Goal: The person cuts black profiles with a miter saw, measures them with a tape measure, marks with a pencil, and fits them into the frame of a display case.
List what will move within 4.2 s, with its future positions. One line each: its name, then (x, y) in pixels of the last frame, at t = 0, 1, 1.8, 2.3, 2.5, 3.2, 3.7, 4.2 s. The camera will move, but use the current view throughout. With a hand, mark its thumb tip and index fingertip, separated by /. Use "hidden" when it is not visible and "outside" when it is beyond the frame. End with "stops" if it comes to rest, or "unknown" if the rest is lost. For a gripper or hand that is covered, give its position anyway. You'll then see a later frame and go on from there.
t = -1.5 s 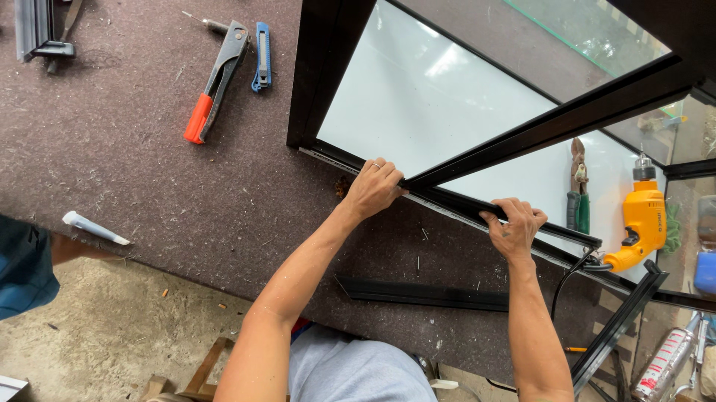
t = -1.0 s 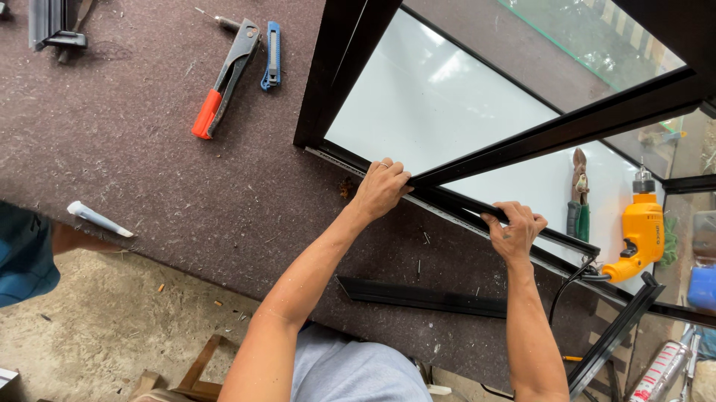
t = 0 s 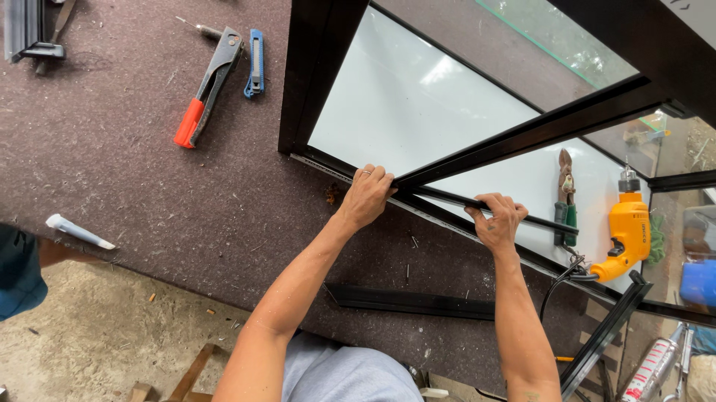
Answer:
L-shaped black profile frame: (492, 151) (489, 153) (413, 145) (412, 125) (396, 115) (316, 88) (364, 171) (364, 171)
left hand: (395, 189)/(390, 182) (393, 186)/(393, 175) (389, 186)/(394, 173) (378, 176)/(384, 149) (349, 167)/(353, 147) (284, 175)/(272, 159) (296, 193)/(286, 176) (374, 311)/(386, 272)
right hand: (464, 206)/(472, 204) (461, 217)/(470, 215) (450, 218)/(462, 213) (439, 211)/(447, 204) (431, 207)/(439, 199) (384, 186)/(393, 177) (412, 203)/(431, 184) (545, 334)/(553, 329)

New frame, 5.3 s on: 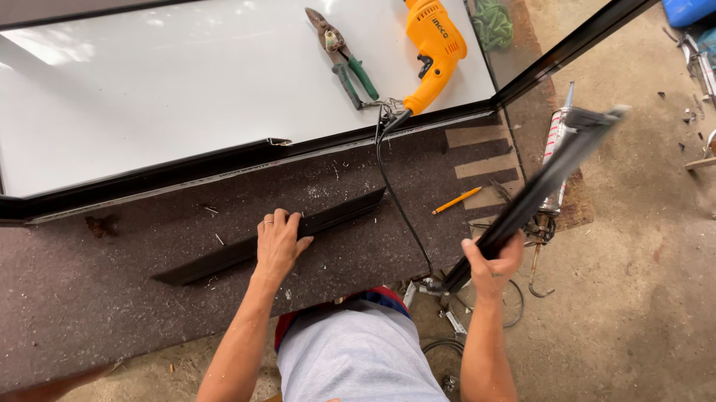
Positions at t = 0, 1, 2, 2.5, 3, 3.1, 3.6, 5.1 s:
black mitered profile: (274, 238) (336, 242) (315, 245) (313, 240) (290, 242) (283, 237) (291, 243) (308, 192)
black mitered profile with corner fittings: (528, 201) (628, 188) (604, 142) (611, 140) (514, 204) (492, 222) (474, 237) (583, 132)
left hand: (310, 240)/(296, 213) (359, 236)/(356, 229) (345, 247)/(339, 229) (348, 249)/(345, 214) (326, 237)/(317, 202) (320, 232)/(307, 199) (327, 230)/(315, 199) (371, 186)/(355, 179)
right hand: (470, 239)/(501, 221) (542, 184)/(586, 183) (522, 170)/(556, 155) (541, 168)/(571, 152) (505, 230)/(536, 184) (493, 249)/(509, 203) (473, 263)/(484, 213) (508, 135)/(550, 115)

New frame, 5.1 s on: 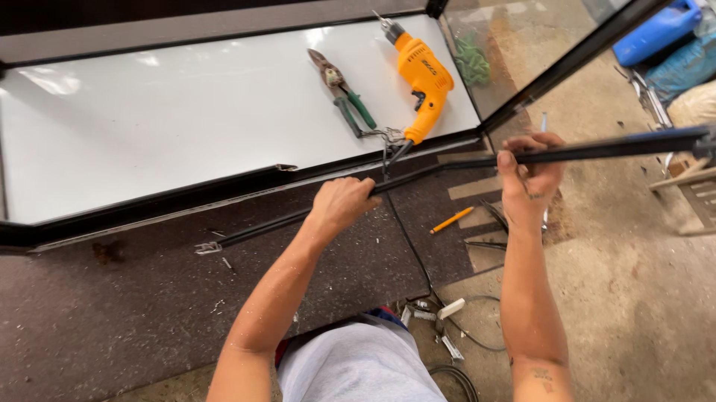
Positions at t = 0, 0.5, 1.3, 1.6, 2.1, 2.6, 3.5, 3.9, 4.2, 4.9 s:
L-shaped black profile frame: (123, 210) (123, 210) (123, 210) (123, 210) (123, 210) (123, 210) outside outside (31, 224) (147, 137)
black mitered profile: (319, 212) (318, 215) (342, 228) (338, 230) (339, 226) (353, 245) (341, 272) (330, 280) (324, 296) (349, 292)
black mitered profile with corner fittings: (565, 153) (541, 159) (525, 135) (515, 153) (522, 162) (530, 195) (456, 140) (477, 117) (491, 113) (504, 109)
left hand: (377, 205)/(362, 200) (363, 209)/(358, 204) (371, 223)/(365, 215) (355, 230)/(351, 220) (348, 228)/(346, 217) (358, 249)/(349, 238) (37, 236)/(3, 235) outside outside (202, 172)/(206, 160)
right hand: (503, 156)/(537, 139) (474, 159)/(516, 142) (452, 178)/(482, 152) (428, 205)/(445, 182) (427, 207)/(442, 189) (451, 200)/(472, 193) (391, 181)/(404, 170) (391, 180)/(402, 175) (394, 181)/(408, 172) (404, 180)/(416, 169)

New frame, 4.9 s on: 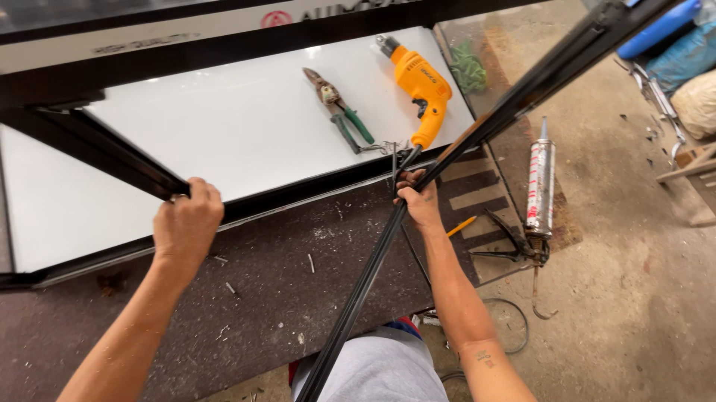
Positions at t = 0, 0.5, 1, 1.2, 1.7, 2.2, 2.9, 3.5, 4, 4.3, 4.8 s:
L-shaped black profile frame: (140, 168) (206, 144) (256, 126) (254, 125) (271, 140) stops
black mitered profile: (352, 307) (359, 300) (370, 297) (366, 298) (320, 267) (230, 281) (187, 245) (189, 244) (205, 231) (209, 226) (221, 224)
black mitered profile with corner fittings: (498, 114) (497, 108) (500, 106) (501, 105) (518, 135) (391, 141) (374, 117) (380, 116) (383, 111) (383, 108) (389, 104)
left hand: (196, 199)/(200, 186) (255, 182)/(259, 170) (293, 174)/(297, 156) (293, 173)/(298, 156) (285, 224)/(289, 201) (159, 300)/(143, 310) (121, 253)/(109, 260) (124, 251)/(112, 259) (145, 240)/(120, 256) (147, 235)/(117, 257) (159, 232)/(107, 263)
right hand: (402, 190)/(413, 178) (408, 191)/(420, 177) (410, 193)/(420, 179) (408, 193)/(419, 179) (405, 200)/(420, 192) (334, 213)/(356, 205) (307, 199)/(327, 196) (310, 197)/(335, 186) (314, 188)/(336, 173) (320, 187)/(337, 167) (339, 184)/(341, 175)

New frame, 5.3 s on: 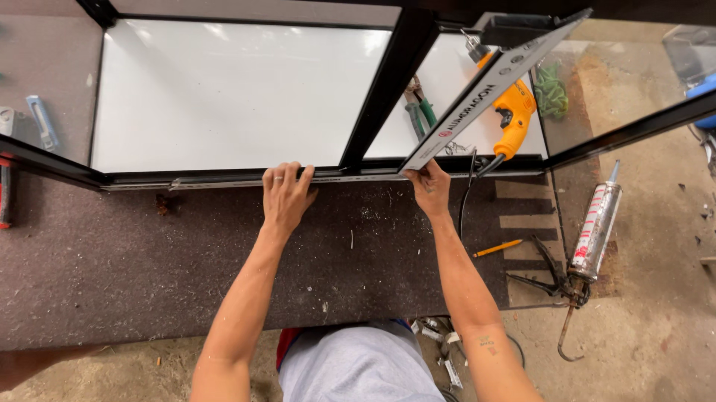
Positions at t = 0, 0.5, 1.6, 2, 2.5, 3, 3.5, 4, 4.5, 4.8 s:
black mitered profile: (289, 178) (290, 179) (291, 178) (294, 174) (294, 174) (290, 174) (286, 174) (255, 175) (239, 177) (236, 177)
black mitered profile with corner fittings: (475, 103) (462, 101) (428, 102) (429, 102) (433, 107) (460, 108) (458, 99) (417, 100) (396, 103) (398, 99)
left hand: (313, 191)/(306, 166) (319, 178)/(308, 170) (318, 177)/(306, 169) (319, 176)/(308, 168) (319, 176)/(313, 167) (317, 178)/(314, 165) (315, 177)/(308, 162) (276, 179)/(271, 162) (243, 173)/(251, 161) (233, 175)/(251, 162)
right hand: (405, 169)/(410, 156) (406, 179)/(420, 160) (407, 168)/(416, 167) (412, 174)/(420, 163) (410, 175)/(417, 165) (430, 148)/(463, 120) (437, 127)/(472, 95) (400, 125)/(413, 109) (376, 129)/(393, 121) (378, 127)/(396, 122)

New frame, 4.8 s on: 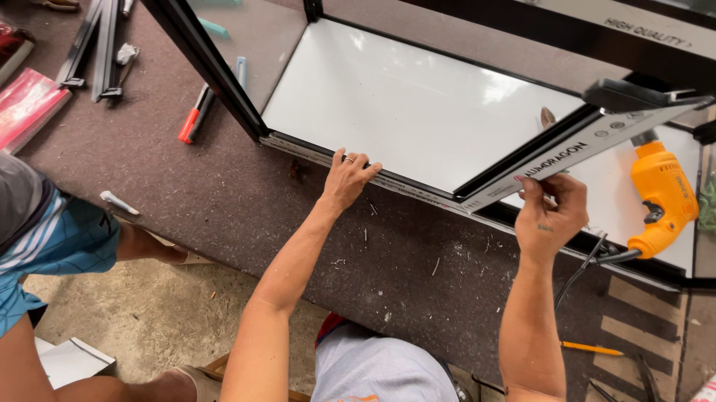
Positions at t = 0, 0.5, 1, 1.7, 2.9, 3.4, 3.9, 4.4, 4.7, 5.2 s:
L-shaped black profile frame: (515, 161) (515, 161) (515, 161) (515, 161) (515, 161) (537, 151) (527, 144) (507, 206) stops
black mitered profile: (360, 172) (362, 173) (368, 166) (389, 172) (377, 171) (374, 169) (375, 168) (375, 172) (373, 171) (365, 168)
black mitered profile with corner fittings: (559, 157) (555, 167) (547, 160) (519, 150) (497, 150) (494, 144) (486, 139) (489, 146) (492, 146) (502, 151)
left hand: (359, 170)/(378, 165) (359, 168)/(377, 163) (418, 196)/(413, 161) (531, 186)/(522, 126) (474, 203)/(483, 169) (476, 201)/(479, 183) (473, 198)/(471, 184) (470, 202)/(471, 181) stops
right hand: (527, 176)/(546, 178) (533, 182)/(548, 181) (527, 180)/(534, 179) (475, 206)/(496, 191) (473, 212)/(495, 195) (475, 213)/(490, 195) (497, 207)/(504, 198) stops

